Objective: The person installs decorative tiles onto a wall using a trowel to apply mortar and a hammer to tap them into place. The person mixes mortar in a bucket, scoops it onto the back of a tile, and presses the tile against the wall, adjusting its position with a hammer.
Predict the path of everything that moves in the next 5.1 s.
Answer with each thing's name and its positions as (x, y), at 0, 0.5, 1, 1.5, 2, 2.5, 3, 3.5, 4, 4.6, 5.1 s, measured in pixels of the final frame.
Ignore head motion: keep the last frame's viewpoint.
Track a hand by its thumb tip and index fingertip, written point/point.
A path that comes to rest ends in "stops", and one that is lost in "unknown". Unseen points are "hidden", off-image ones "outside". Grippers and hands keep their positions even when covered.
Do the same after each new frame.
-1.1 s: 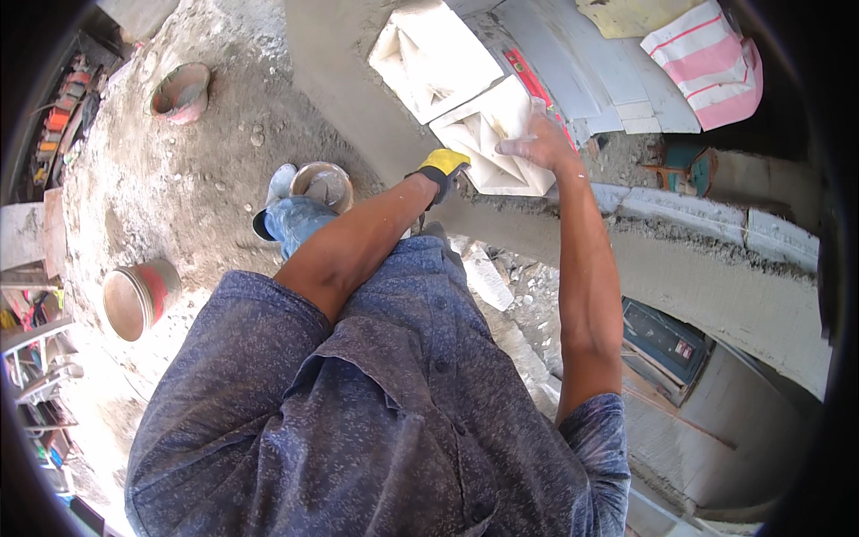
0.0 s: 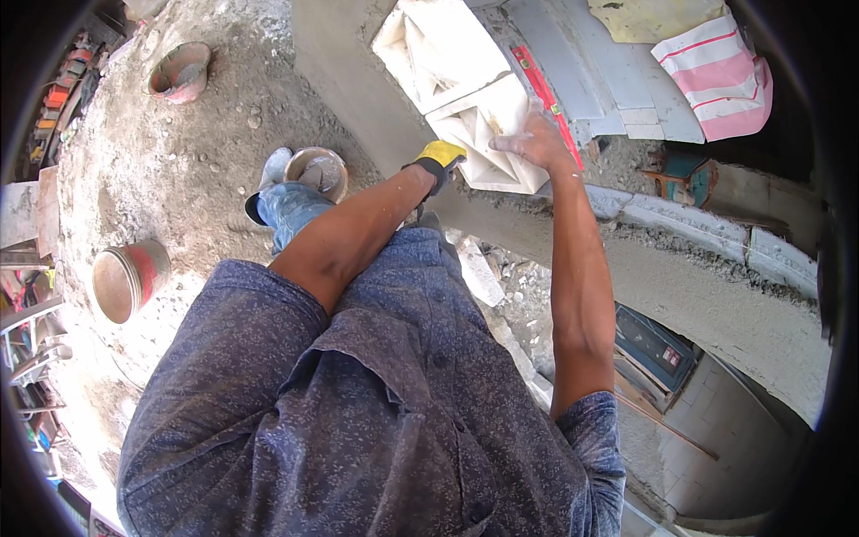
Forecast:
white decorative tile block: (489, 136) (487, 137) (484, 142) (485, 145) (488, 141) (491, 132) (502, 126) (501, 130) (506, 131) (471, 148) (471, 148)
left hand: (458, 172)/(461, 161) (454, 172)/(459, 161) (448, 148)/(426, 125) (447, 168)/(425, 138) (456, 157)/(426, 132) (454, 153)/(433, 119) (481, 160)/(455, 115) (483, 164)/(451, 120) (369, 108)/(394, 80) (246, 80)/(263, 74) (266, 106)/(288, 103)
right hand: (497, 147)/(526, 110) (494, 145)/(528, 113) (490, 154)/(527, 110) (494, 150)/(524, 104) (495, 150)/(526, 105) (489, 151)/(521, 102) (490, 155)/(516, 103) (491, 154)/(514, 103) (485, 155)/(521, 105) (379, 246)/(397, 250) (257, 251)/(256, 252)

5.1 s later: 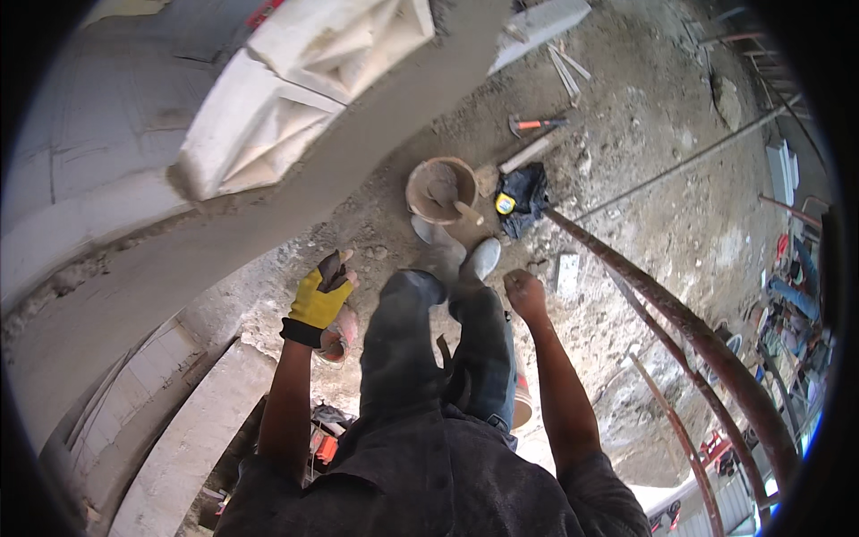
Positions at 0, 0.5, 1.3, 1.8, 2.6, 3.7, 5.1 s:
claw hammer with orange and black handle: (536, 124) (536, 124) (533, 128) (531, 137) (604, 125) (458, 132) (429, 144)
left hand: (350, 282)/(348, 258) (384, 313)/(381, 294) (348, 248)/(342, 237) (290, 165)/(248, 161) (332, 142)/(310, 148) (342, 120)/(332, 97) (340, 130)/(328, 110)
right hand: (504, 278)/(505, 277) (491, 235)/(492, 234) (535, 123)/(539, 116) (517, 138)/(524, 130) (577, 140)/(567, 123) (435, 147)/(440, 135) (399, 165)/(405, 150)

